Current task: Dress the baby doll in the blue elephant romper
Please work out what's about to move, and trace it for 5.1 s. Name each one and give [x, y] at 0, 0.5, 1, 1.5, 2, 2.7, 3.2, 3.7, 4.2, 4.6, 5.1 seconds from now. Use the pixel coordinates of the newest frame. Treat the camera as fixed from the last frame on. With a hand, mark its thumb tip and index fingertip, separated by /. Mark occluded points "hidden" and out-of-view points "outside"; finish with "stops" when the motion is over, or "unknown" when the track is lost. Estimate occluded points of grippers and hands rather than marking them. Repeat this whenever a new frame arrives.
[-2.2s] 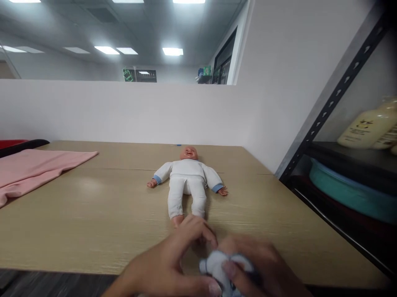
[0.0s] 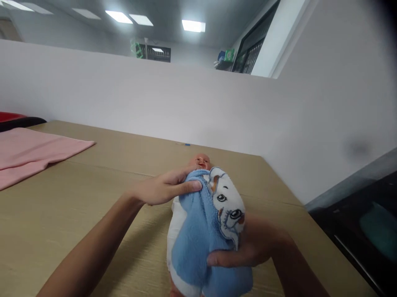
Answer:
blue elephant romper: [208, 233] [218, 256] [219, 281] outside outside [193, 272] [197, 282] [203, 282] [216, 281] [222, 295] [216, 296]
left hand: [205, 182]/[213, 184] [194, 261]/[194, 256] outside outside/[181, 293] [164, 285]/[164, 283] [169, 268]/[176, 257] [165, 239]/[167, 242] [208, 248]/[201, 239] [217, 269]/[213, 265] outside/[221, 288] [203, 271]/[208, 264]
right hand: [212, 266]/[201, 243] outside/[193, 240] [228, 294]/[205, 279] outside/[190, 271] outside/[177, 267] [196, 280]/[200, 279] [222, 257]/[220, 247] [225, 233]/[211, 226] [234, 249]/[218, 240] outside outside

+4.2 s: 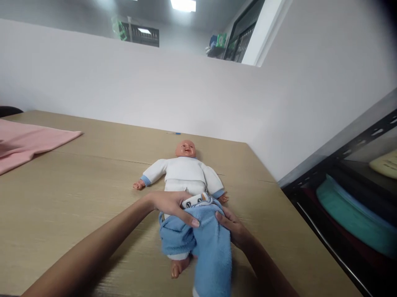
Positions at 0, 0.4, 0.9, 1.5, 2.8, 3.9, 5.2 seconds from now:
blue elephant romper: [200, 235] [203, 242] [198, 244] [196, 235] [198, 256] [184, 227] [187, 212]
left hand: [199, 224]/[197, 224] [198, 243]/[203, 239] [189, 227]/[194, 225] [190, 232]/[195, 230] [195, 253]/[193, 228] [166, 231]/[168, 216] [169, 183]/[168, 187]
right hand: [215, 212]/[204, 209] [223, 252]/[212, 248] [234, 291]/[205, 259] [203, 273]/[194, 239] [209, 258]/[205, 242] [208, 206]/[208, 210] [201, 182]/[203, 181]

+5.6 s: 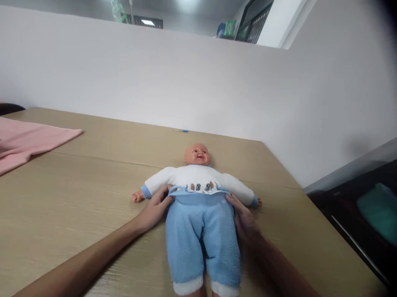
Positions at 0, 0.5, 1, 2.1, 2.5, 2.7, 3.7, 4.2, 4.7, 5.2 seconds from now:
blue elephant romper: [202, 229] [194, 232] [194, 228] [193, 222] [193, 222] [193, 221] [189, 219] [189, 221] [187, 218] [188, 217]
baby doll in white outfit: [200, 195] [200, 195] [200, 195] [200, 195] [200, 195] [200, 195] [192, 191] stops
right hand: [226, 194]/[220, 192] [222, 212]/[219, 207] [227, 193]/[222, 191] [218, 190]/[214, 188] [227, 189]/[221, 188] [221, 186]/[220, 186] [168, 167]/[158, 161] [169, 167]/[168, 164] [173, 170]/[179, 170] [180, 171]/[186, 170]

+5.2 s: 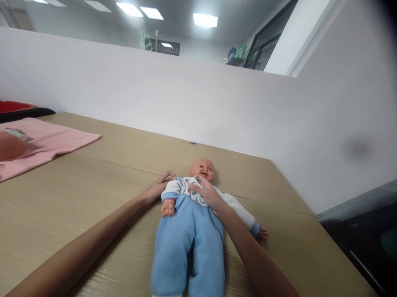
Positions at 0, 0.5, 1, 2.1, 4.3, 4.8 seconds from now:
left hand: [178, 181]/[175, 180] [184, 172]/[183, 177] unknown
right hand: [187, 183]/[193, 183] [193, 182]/[194, 180] [197, 181]/[198, 181] [250, 223]/[255, 213] unknown

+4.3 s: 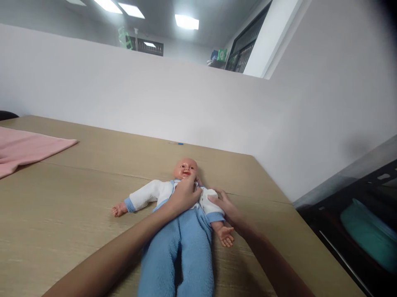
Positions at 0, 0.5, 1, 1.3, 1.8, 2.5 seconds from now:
left hand: [196, 188]/[200, 184] [199, 188]/[201, 185] [168, 198]/[169, 196] [157, 208]/[158, 213] [154, 198]/[154, 203] [210, 212]/[213, 194]

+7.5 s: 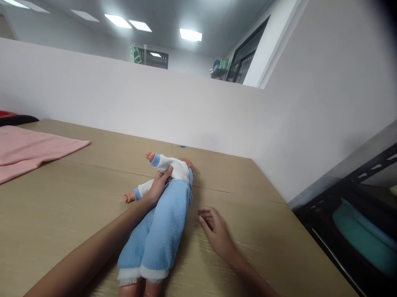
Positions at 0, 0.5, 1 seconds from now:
blue elephant romper: [160, 227] [170, 240] [174, 237]
baby doll in white outfit: [171, 196] [180, 208] [183, 210]
left hand: [173, 165]/[175, 170] [199, 187]/[199, 180] [183, 184]/[183, 179]
right hand: [200, 215]/[199, 213] [221, 208]/[211, 197] [224, 202]/[215, 205]

